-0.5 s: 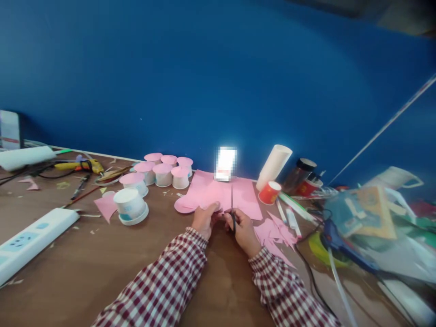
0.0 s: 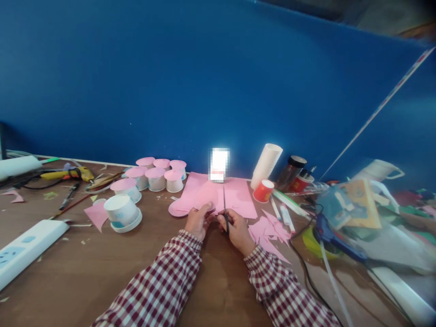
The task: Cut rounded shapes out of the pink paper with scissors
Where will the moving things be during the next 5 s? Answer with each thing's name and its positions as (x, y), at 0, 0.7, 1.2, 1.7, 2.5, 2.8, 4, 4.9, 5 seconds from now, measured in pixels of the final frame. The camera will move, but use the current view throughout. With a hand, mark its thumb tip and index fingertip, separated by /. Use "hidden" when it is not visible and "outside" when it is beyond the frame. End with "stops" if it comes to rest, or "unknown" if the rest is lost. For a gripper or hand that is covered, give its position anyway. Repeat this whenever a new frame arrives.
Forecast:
left hand: (212, 203)/(210, 203) (214, 203)/(210, 204) (216, 203)/(212, 205) (220, 200)/(216, 201) stops
right hand: (219, 216)/(218, 217) (218, 217)/(218, 216) (218, 218)/(217, 217) (222, 213)/(223, 207) (220, 215)/(220, 218) stops

